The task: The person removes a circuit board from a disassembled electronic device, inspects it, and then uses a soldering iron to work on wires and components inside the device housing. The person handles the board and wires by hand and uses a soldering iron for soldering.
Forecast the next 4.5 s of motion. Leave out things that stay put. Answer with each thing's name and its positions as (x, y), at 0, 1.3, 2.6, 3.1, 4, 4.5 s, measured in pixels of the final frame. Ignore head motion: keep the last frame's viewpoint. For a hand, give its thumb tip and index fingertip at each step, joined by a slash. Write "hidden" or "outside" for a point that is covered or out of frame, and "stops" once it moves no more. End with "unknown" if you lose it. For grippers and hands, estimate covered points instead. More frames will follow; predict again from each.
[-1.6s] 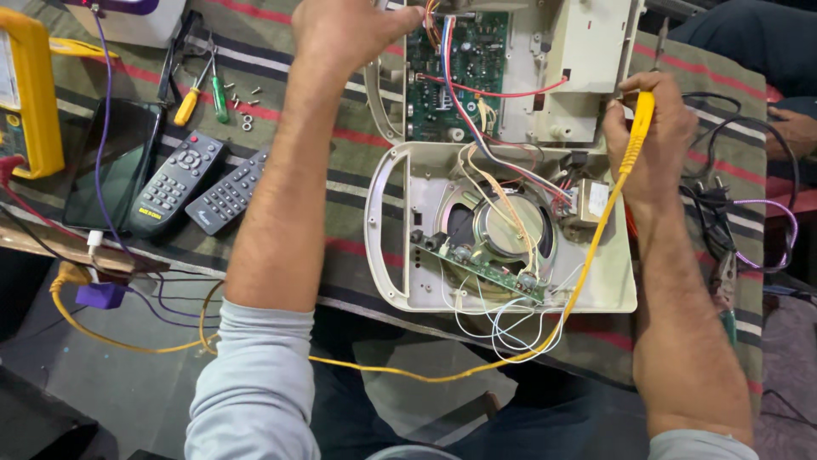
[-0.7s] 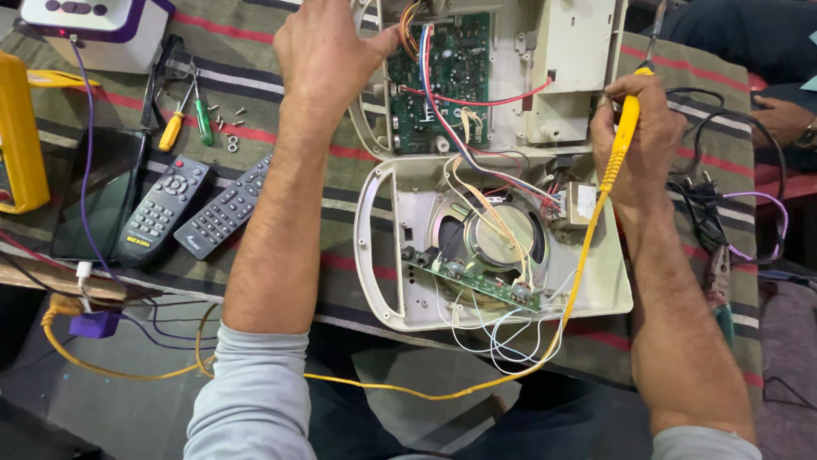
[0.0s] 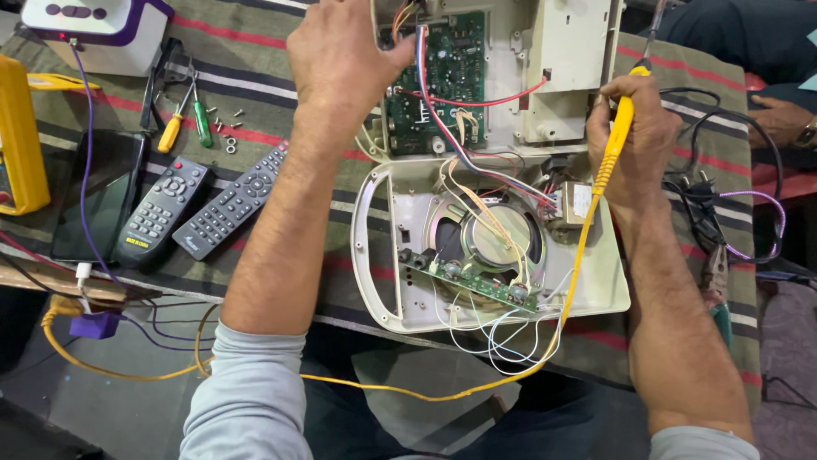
left hand: (413, 42)/outside (442, 44)/(361, 5) (391, 77)/(369, 15) (409, 108)/(372, 23) (409, 105)/(375, 28) (409, 97)/(392, 19)

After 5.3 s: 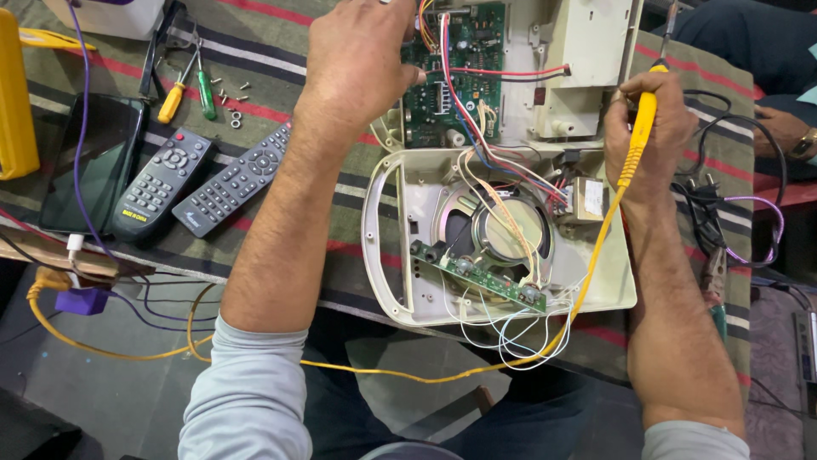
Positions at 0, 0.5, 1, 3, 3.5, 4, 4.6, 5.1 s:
right hand: (622, 98)/(627, 94) (621, 98)/(627, 94) (623, 96)/(627, 94) (605, 101)/(626, 93) stops

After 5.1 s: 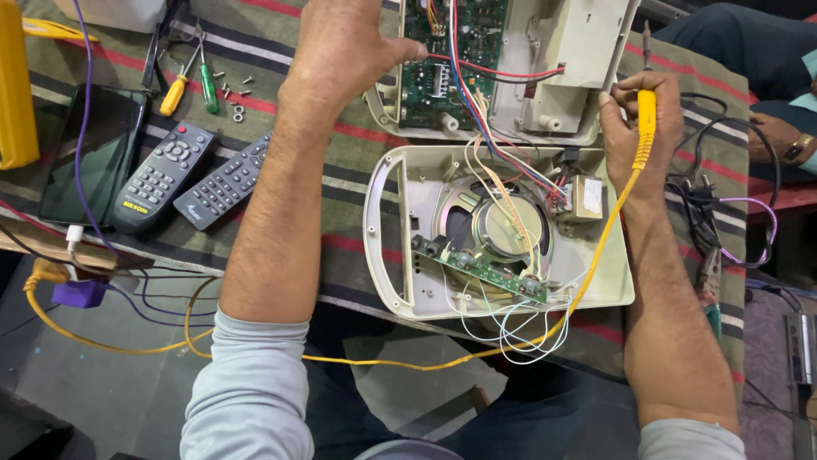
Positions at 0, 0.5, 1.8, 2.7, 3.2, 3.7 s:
left hand: (422, 51)/outside outside outside outside (417, 8)/outside (435, 16)/outside

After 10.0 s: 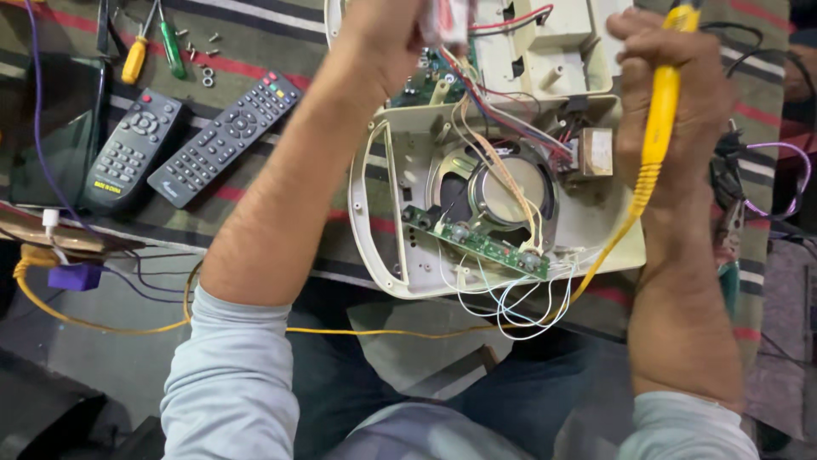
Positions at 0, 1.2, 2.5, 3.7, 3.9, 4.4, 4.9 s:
yellow soldering iron: (668, 83) (590, 392) (374, 317) (366, 317) (366, 317) (371, 317) (374, 317)
small red and white solder wire spool: hidden (207, 332) outside (191, 456) (195, 454) (201, 453) (205, 452)
right hand: (640, 63)/(638, 54) (521, 339)/(511, 310) (393, 288)/(359, 312) (369, 287)/(351, 317) (369, 288)/(351, 317) (373, 289)/(355, 317) (376, 289)/(360, 317)

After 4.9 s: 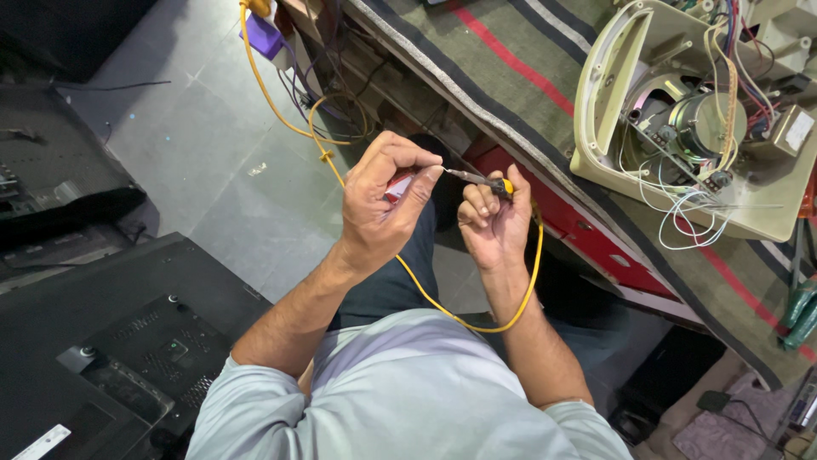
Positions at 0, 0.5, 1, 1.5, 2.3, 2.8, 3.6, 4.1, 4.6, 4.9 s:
yellow soldering iron: (507, 188) (510, 189) (510, 190) (516, 192) (739, 406) (589, 294) (548, 275) (538, 257) (508, 220) (494, 189)
small red and white solder wire spool: (398, 188) (402, 189) (404, 190) (402, 188) (366, 182) (355, 174) (330, 166) (326, 166) (334, 175) (402, 215)
left hand: (437, 169)/(433, 159) (441, 169)/(436, 161) (442, 171)/(438, 161) (440, 167)/(434, 160) (385, 158)/(383, 159) (363, 142)/(363, 144) (330, 128)/(329, 128) (322, 128)/(322, 129) (339, 138)/(340, 139) (430, 198)/(426, 203)
right hand: (518, 167)/(500, 180) (519, 168)/(502, 182) (519, 171)/(503, 182) (528, 173)/(509, 184) (790, 420)/(741, 376) (568, 299)/(570, 274) (527, 267)/(524, 251) (520, 255)/(517, 234) (526, 244)/(528, 204) (474, 223)/(480, 191)

